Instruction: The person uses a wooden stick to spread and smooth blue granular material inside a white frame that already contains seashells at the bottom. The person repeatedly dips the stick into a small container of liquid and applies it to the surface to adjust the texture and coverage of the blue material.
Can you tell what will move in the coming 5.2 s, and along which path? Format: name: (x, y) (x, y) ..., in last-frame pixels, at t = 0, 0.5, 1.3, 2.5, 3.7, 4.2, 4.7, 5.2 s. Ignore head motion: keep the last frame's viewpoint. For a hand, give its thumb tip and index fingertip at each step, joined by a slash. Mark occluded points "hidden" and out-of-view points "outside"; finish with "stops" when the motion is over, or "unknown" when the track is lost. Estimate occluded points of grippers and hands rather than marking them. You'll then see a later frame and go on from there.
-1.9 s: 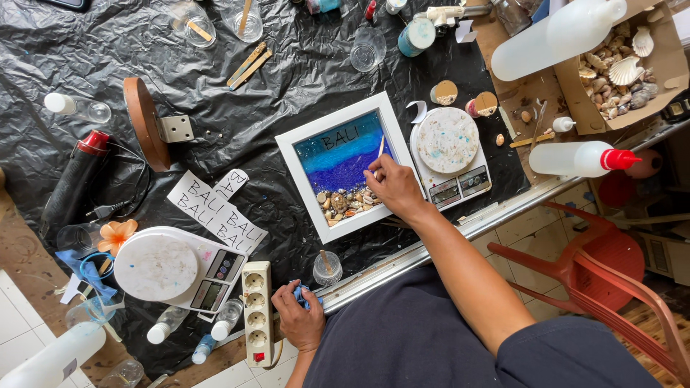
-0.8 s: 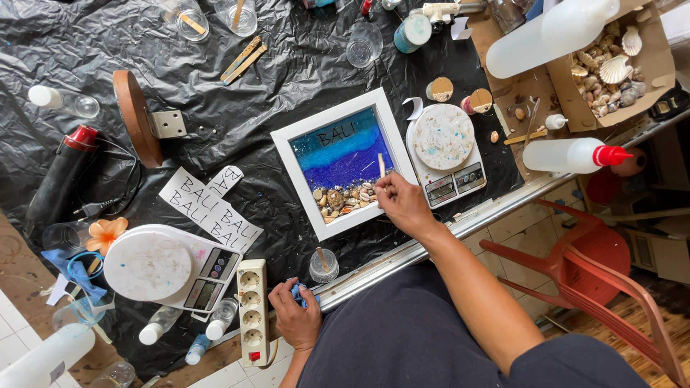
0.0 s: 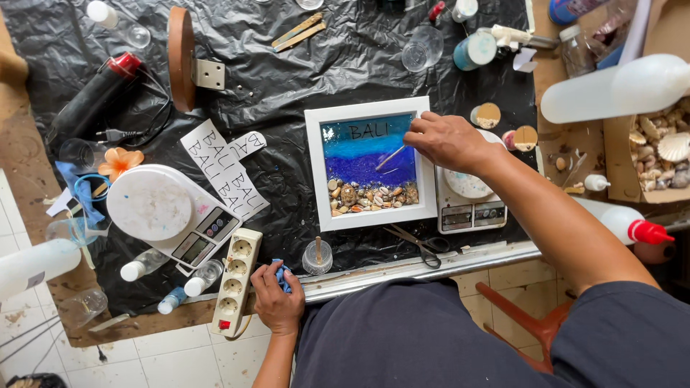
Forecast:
flat wooden spreading stick: (390, 157) (390, 159) (385, 161) (380, 144) (391, 164) (395, 167) (395, 181) hidden
brown wooden stirring stick: (318, 250) (318, 250) (318, 250) (318, 250) (318, 250) (317, 249) (325, 249) (344, 246)
left hand: (281, 272)/(279, 263) (282, 271)/(278, 263) (283, 272)/(279, 263) (282, 271)/(279, 262) (335, 265)/(310, 243) (331, 265)/(306, 243) (327, 261)/(307, 248) (343, 258)/(323, 240)
right hand: (416, 143)/(414, 141) (412, 139)/(409, 140) (407, 139)/(399, 142) (406, 129)/(403, 129) (405, 173)/(397, 166) (406, 170)/(397, 167) (406, 181)/(397, 180) (369, 230)/(358, 202)

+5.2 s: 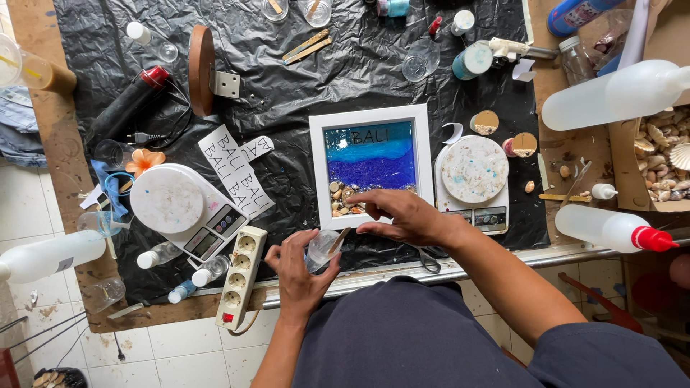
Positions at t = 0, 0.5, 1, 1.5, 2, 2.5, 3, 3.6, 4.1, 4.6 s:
flat wooden spreading stick: hidden hidden hidden hidden hidden hidden hidden (399, 163) (396, 158) (398, 143)
small clear plastic cup of liquid: (322, 249) (346, 194) (356, 176) (368, 171) (373, 170) (372, 169) (360, 177) (353, 175) (341, 188) (306, 259)
brown wooden stirring stick: (337, 241) (365, 181) (371, 167) (382, 165) (389, 163) (388, 161) (384, 161) (377, 161) (361, 174) (314, 251)
left hand: (337, 254)/(317, 235) (360, 202)/(347, 170) (362, 189)/(355, 153) (367, 187)/(366, 152) (368, 188)/(372, 150) (374, 186)/(370, 150) (375, 191)/(360, 156) (371, 190)/(353, 156) (360, 202)/(341, 169) (322, 266)/(305, 244)
right hand: (358, 224)/(348, 197) (379, 166)/(375, 167) (387, 149)/(381, 151) (397, 149)/(393, 152) (402, 149)/(400, 152) (405, 146)/(401, 149) (405, 145)/(395, 140) (415, 185)/(399, 179) (420, 182)/(404, 168) (407, 139)/(398, 135)

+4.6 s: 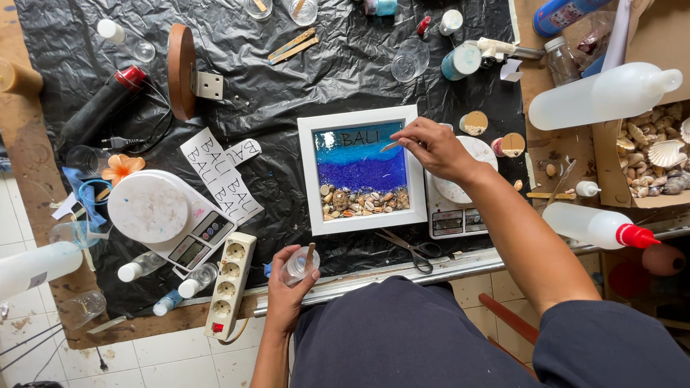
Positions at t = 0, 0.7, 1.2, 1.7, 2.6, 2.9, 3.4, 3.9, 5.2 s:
flat wooden spreading stick: (391, 145) (387, 144) (385, 143) (382, 151) (376, 160) (373, 154) (384, 160) (388, 162) (398, 167)
brown wooden stirring stick: (309, 257) (325, 258) (325, 255) (318, 259) stops
left hand: (318, 272)/(300, 249) (322, 271)/(310, 250) (321, 270)/(309, 245) (309, 282)/(285, 250) (281, 279)/(274, 267) stops
right hand: (401, 141)/(392, 137) (403, 140)/(396, 137) (400, 130)/(391, 134) (397, 138)/(388, 142) (387, 146)/(378, 151) (384, 139)/(376, 145) (389, 142)/(384, 149) (392, 145)/(388, 151) (398, 154)/(396, 159)

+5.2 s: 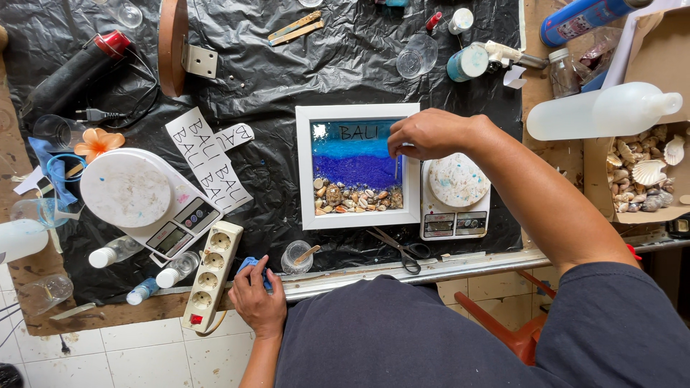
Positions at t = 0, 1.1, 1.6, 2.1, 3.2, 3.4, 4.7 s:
flat wooden spreading stick: (397, 166) (394, 154) (394, 158) (394, 159) (400, 161) (401, 162) (389, 144)
right hand: (398, 153)/(395, 158) (399, 140)/(395, 146) (397, 144)/(393, 149) (399, 145)/(394, 151) (402, 146)/(398, 153) (403, 148)/(400, 154) (399, 132)/(393, 136)

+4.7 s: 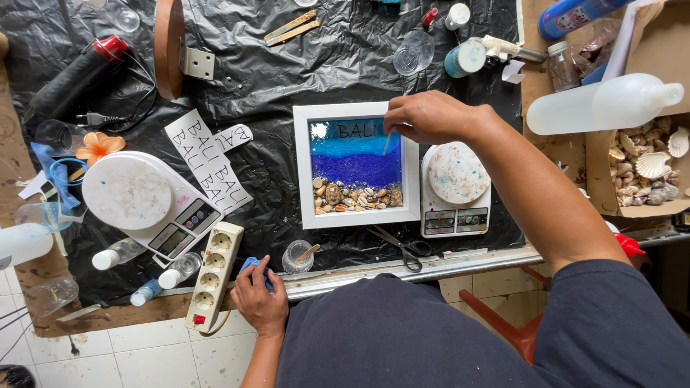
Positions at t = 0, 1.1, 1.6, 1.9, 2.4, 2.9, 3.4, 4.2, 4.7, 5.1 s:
flat wooden spreading stick: (387, 142) (382, 139) (389, 144) (395, 143) (397, 144) (394, 140) (395, 151) stops

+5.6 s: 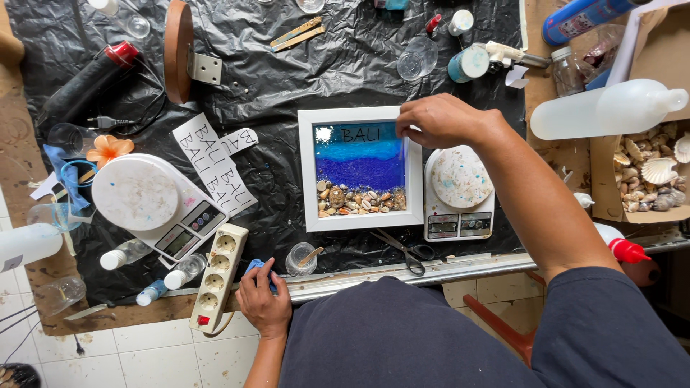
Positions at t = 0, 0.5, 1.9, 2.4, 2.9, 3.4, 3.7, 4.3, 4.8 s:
flat wooden spreading stick: (403, 147) (395, 148) (400, 145) (398, 148) (400, 152) (405, 141) (404, 157) (372, 163) (378, 168)
right hand: (407, 133)/(403, 137) (403, 133)/(396, 135) (409, 129)/(404, 133) (410, 134)/(401, 136) (410, 138)/(404, 141) (414, 128)/(408, 129) (410, 144)/(404, 146) (380, 149)/(374, 151) (385, 155)/(381, 157)

